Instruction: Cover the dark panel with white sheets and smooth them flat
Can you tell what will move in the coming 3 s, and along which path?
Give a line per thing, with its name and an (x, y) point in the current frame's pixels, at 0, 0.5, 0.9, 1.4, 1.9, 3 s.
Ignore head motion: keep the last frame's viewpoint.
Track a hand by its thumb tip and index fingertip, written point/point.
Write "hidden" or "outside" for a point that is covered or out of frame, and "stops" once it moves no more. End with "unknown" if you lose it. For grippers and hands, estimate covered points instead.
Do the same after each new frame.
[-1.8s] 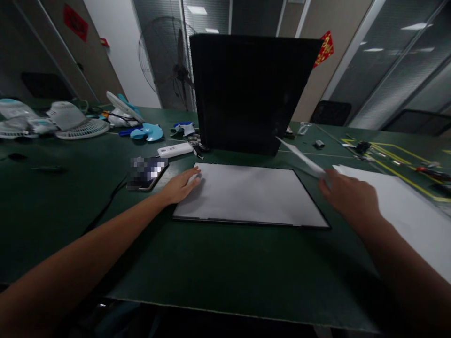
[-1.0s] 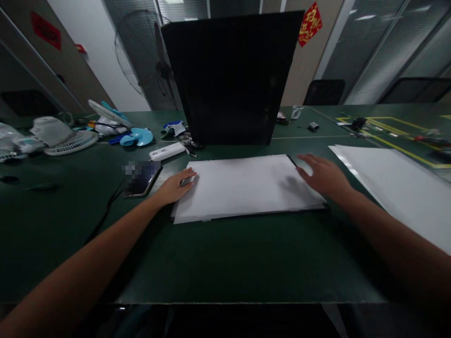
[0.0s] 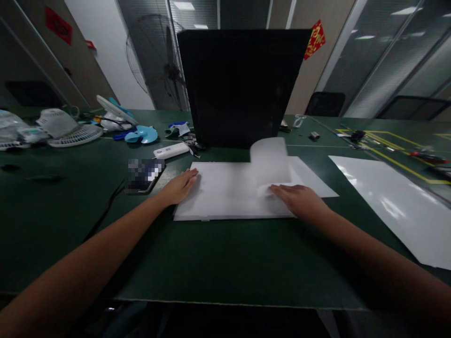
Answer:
glossy white sheet: (395, 202) (395, 202) (407, 201) (385, 195) (268, 190) (249, 191)
translucent white sheet: (285, 172) (249, 192) (246, 192) (246, 192) (246, 192) hidden
right hand: (285, 196)/(272, 189) (271, 204)/(261, 194) (344, 177)/(368, 180) (345, 172)/(352, 171) (269, 212)/(257, 197) (296, 182)/(300, 176)

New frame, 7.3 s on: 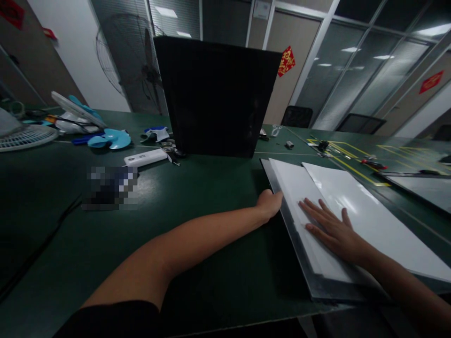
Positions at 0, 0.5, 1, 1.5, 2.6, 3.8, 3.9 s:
dark flat display panel: (317, 230) (321, 222) (281, 229) (223, 209) (227, 204) stops
glossy white sheet: (366, 214) (377, 208) (375, 203) (370, 201) (230, 207) (228, 202) (228, 202)
translucent white sheet: hidden hidden hidden hidden (357, 209) (369, 206) (369, 206)
left hand: (284, 197)/(284, 199) (282, 200)/(285, 199) (243, 211)/(246, 210) (218, 233)/(220, 233) (174, 190)/(176, 180) (189, 209)/(191, 191) (188, 209)/(191, 191)
right hand: (307, 225)/(300, 204) (326, 216)/(315, 201) (329, 226)/(319, 207) (363, 214)/(374, 212) (294, 238)/(277, 223) (356, 204)/(365, 203) (357, 204)/(365, 202)

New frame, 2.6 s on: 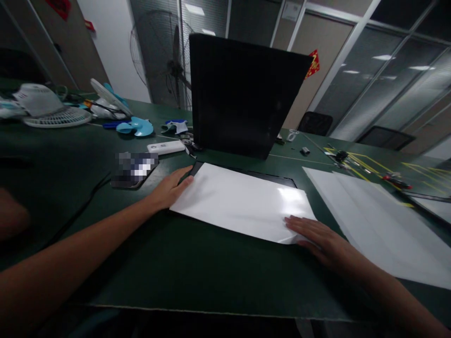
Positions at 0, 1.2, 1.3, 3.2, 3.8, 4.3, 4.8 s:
translucent white sheet: (377, 221) (388, 223) (387, 222) (242, 197) stops
translucent white sheet: hidden hidden hidden hidden hidden (357, 211) (329, 184)
left hand: (193, 179)/(194, 170) (204, 199)/(206, 183) (203, 199)/(206, 183) (200, 192)/(203, 183) stops
right hand: (305, 242)/(288, 224) (372, 219)/(383, 220) (374, 219)/(383, 219) unknown

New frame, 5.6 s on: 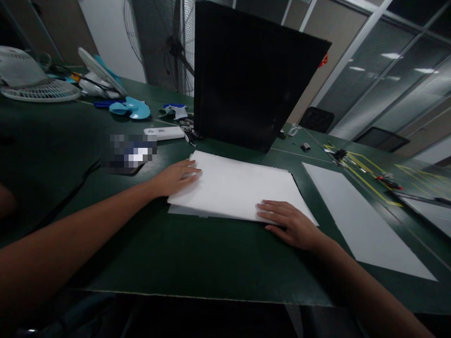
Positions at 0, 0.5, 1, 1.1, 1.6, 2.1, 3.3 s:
matte white sheet: (356, 218) (356, 218) (357, 213) (358, 214) (344, 198) (265, 187) (255, 191)
left hand: (198, 178)/(201, 171) (199, 184)/(201, 171) (199, 182)/(200, 168) (199, 182)/(200, 168) (199, 182)/(200, 168) (198, 178)/(199, 165) (194, 167)/(198, 171)
right hand: (270, 228)/(257, 215) (284, 209)/(276, 191) (323, 197)/(331, 202) (323, 197)/(331, 201) (329, 191)/(330, 190) (275, 217)/(265, 206) (297, 193)/(298, 186)

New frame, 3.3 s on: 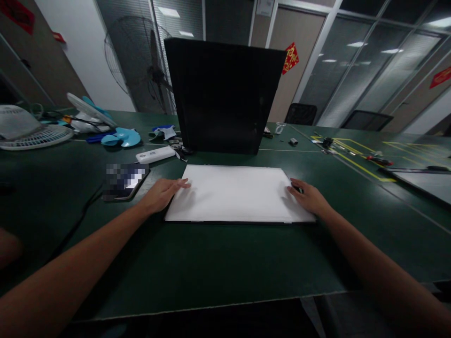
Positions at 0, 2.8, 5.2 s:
dark flat display panel: hidden (316, 213) (303, 218)
glossy white sheet: hidden (319, 212) (348, 197)
left hand: (184, 182)/(190, 185) (292, 199)/(286, 195) (258, 195)/(259, 197)
right hand: (289, 188)/(289, 180) (360, 258)/(343, 252) (331, 218)/(322, 202)

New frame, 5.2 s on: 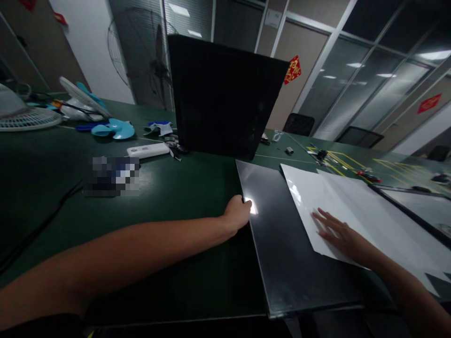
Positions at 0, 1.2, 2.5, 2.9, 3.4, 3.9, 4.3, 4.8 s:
dark flat display panel: (292, 230) (225, 204) stops
glossy white sheet: (338, 211) hidden (223, 204) stops
translucent white sheet: hidden hidden (357, 212) (352, 209) (351, 209) (348, 206) (270, 177) (227, 201)
left hand: (249, 202)/(250, 205) (188, 214)/(196, 197) (177, 198)/(184, 186) (178, 196)/(187, 186) (182, 202)/(185, 182) (181, 203)/(184, 183) (178, 191)/(183, 179) (167, 174)/(174, 171)

